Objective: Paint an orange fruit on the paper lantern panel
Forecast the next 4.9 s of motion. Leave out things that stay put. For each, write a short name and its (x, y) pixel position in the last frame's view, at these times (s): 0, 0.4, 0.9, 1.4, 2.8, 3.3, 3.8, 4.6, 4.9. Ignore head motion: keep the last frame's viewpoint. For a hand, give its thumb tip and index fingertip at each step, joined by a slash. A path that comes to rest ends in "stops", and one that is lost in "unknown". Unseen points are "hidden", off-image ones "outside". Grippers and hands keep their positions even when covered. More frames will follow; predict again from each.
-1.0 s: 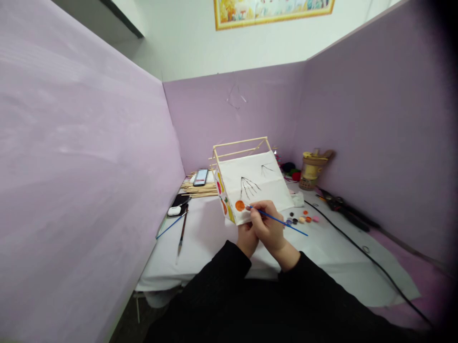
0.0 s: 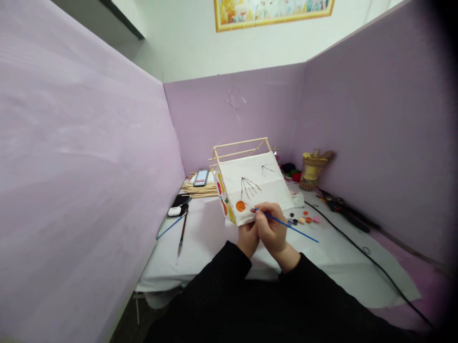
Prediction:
thin blue paintbrush: (283, 224) (281, 223) (280, 221) (279, 220) (279, 222) (279, 221) (285, 220) (334, 213) (333, 213)
right hand: (258, 212)/(258, 212) (258, 212)/(257, 213) (258, 212)/(256, 214) (257, 211)/(255, 214) (256, 215)/(255, 218) (255, 214)/(254, 217) (261, 214)/(259, 216) (326, 216)/(323, 216) (321, 216)/(318, 217)

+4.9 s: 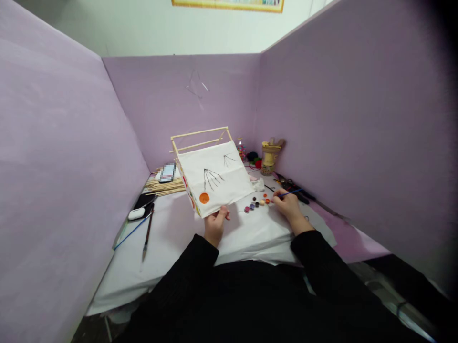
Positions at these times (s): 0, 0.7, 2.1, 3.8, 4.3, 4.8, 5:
thin blue paintbrush: (284, 194) (283, 194) (260, 197) (240, 211) stops
right hand: (276, 198)/(274, 199) (273, 198)/(271, 198) (235, 196)/(232, 193) (217, 210)/(215, 211) stops

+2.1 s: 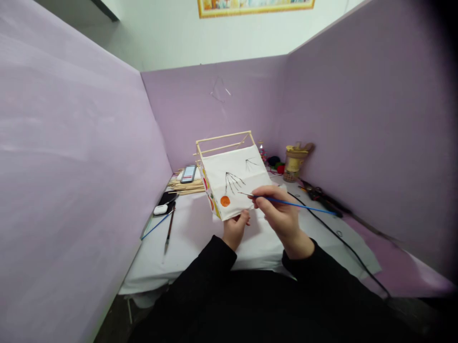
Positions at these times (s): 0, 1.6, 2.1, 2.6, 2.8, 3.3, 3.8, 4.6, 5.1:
thin blue paintbrush: (286, 203) (262, 216) stops
right hand: (258, 200)/(255, 197) (238, 213)/(236, 214) stops

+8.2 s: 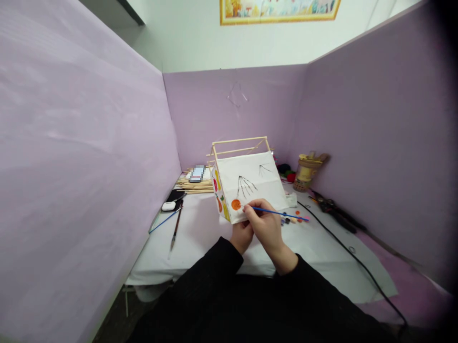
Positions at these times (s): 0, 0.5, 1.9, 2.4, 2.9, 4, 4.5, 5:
thin blue paintbrush: (274, 212) (271, 212) (270, 226) (275, 219) (274, 218) (275, 203) (278, 202) (280, 207)
right hand: (246, 206)/(247, 209) (246, 207)/(246, 210) (246, 215)/(245, 218) (248, 212)/(247, 215) (248, 212)/(248, 215) (251, 204)/(252, 209) (254, 201)/(256, 209) (255, 204)/(255, 205)

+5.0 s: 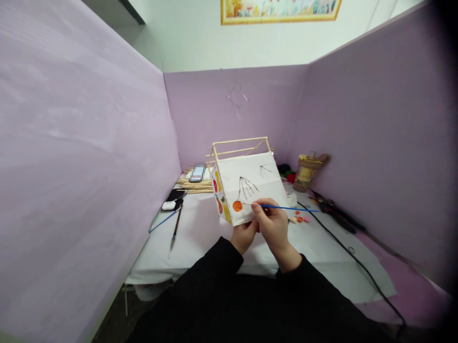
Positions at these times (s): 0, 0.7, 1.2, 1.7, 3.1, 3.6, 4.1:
thin blue paintbrush: (280, 207) (312, 211) (348, 209) (318, 207) (321, 208) (276, 215) (271, 213)
left hand: (261, 216)/(258, 212) (259, 217)/(258, 224) (256, 214)/(255, 221) (257, 214)/(255, 221) (258, 216)/(256, 222) (257, 217)/(256, 215) (256, 217)/(254, 214)
right hand: (255, 203)/(255, 205) (281, 200)/(281, 202) (324, 208)/(321, 207) (308, 211)/(305, 211) (291, 208)/(292, 204) (246, 211)/(246, 211) (244, 210)/(242, 210)

